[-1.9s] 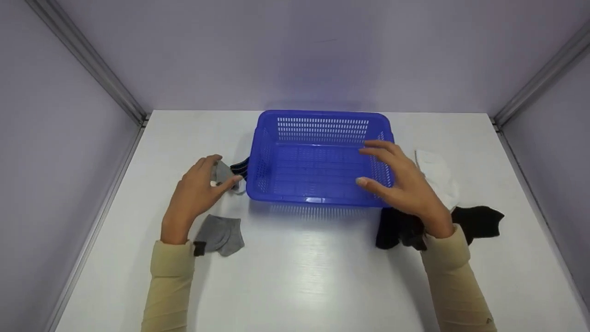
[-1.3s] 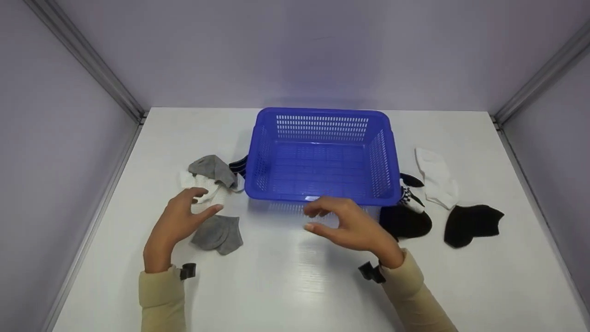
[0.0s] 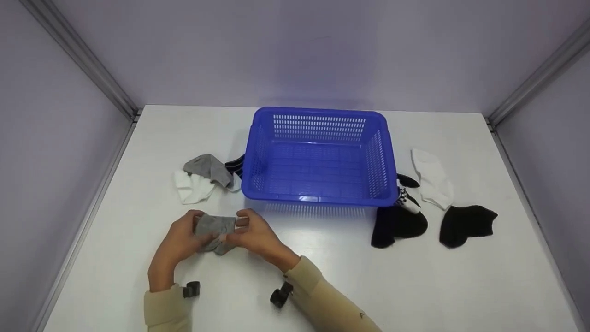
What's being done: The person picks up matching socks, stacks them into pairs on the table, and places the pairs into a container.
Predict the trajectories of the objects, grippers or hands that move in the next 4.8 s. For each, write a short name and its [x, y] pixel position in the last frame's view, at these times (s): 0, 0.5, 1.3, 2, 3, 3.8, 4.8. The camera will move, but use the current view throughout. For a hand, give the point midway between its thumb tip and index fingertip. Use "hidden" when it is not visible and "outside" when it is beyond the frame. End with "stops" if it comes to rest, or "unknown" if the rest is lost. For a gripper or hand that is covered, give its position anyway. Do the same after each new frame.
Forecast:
gray ankle sock: [217, 231] [219, 234] [255, 229] [321, 235] [338, 245] [326, 241] [320, 243]
left hand: [213, 222] [215, 219] [251, 214] [299, 224] [331, 242] [302, 222] [287, 234]
right hand: [232, 224] [233, 228] [257, 228] [325, 234] [350, 239] [350, 231] [357, 234]

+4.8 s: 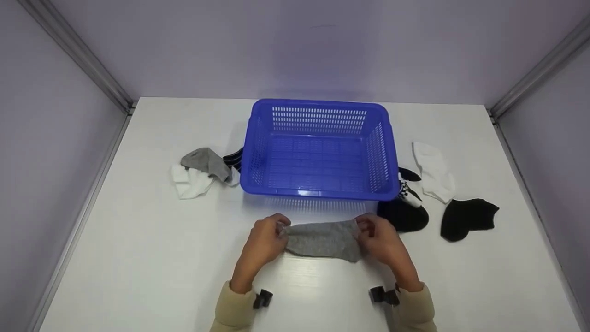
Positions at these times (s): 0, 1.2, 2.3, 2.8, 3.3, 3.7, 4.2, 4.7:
left hand: [287, 229] [288, 238] [274, 219] [239, 201] [214, 175] [211, 156] [206, 147] [208, 150]
right hand: [358, 228] [351, 232] [324, 226] [276, 221] [229, 214] [215, 190] [226, 174] [224, 174]

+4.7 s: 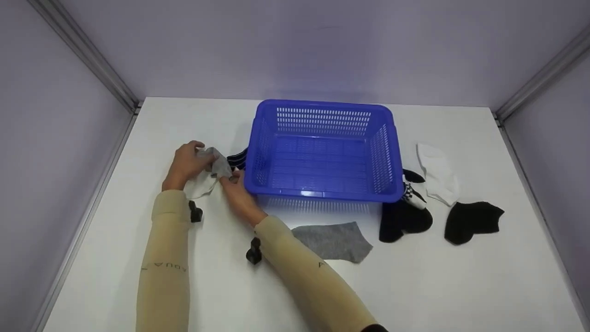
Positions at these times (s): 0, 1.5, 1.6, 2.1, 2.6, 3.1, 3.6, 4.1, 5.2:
gray ankle sock: [218, 163] [236, 192] [246, 201] [299, 228] [319, 241] [321, 240] [319, 239] [320, 240] [330, 234]
left hand: [212, 150] [235, 184] [246, 193] [284, 223] [304, 234] [295, 226] [298, 242] [297, 244] [294, 228]
right hand: [228, 174] [247, 197] [261, 203] [319, 222] [341, 234] [347, 236] [342, 243] [347, 232] [363, 228]

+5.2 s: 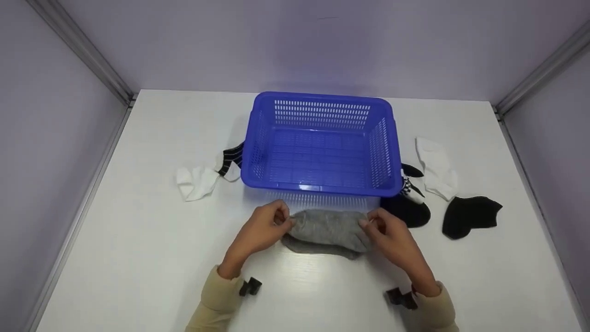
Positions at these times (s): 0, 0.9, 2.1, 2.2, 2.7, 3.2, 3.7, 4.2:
gray ankle sock: [322, 249] hidden [322, 234] [322, 235] [321, 238] [326, 226] [331, 184] [330, 147]
gray ankle sock: [328, 228] [321, 238] [322, 230] [322, 231] [321, 234] [326, 222] [331, 182] [330, 144]
left hand: [292, 222] [293, 231] [302, 228] [301, 231] [296, 229] [295, 217] [302, 176] [299, 141]
right hand: [361, 222] [354, 229] [350, 222] [348, 223] [354, 233] [356, 218] [359, 174] [356, 138]

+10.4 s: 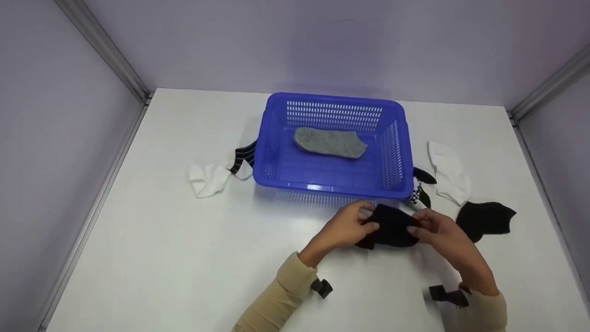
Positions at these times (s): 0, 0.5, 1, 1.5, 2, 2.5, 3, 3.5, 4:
black ankle sock: [390, 228] [352, 238] [340, 239] [337, 239] [335, 240] [336, 235] [338, 225] [335, 230] [336, 234]
left hand: [378, 215] [335, 229] [320, 231] [314, 219] [312, 230] [311, 221] [308, 221] [300, 217] [298, 226]
right hand: [408, 225] [378, 238] [368, 233] [374, 227] [365, 234] [369, 237] [373, 229] [373, 228] [376, 237]

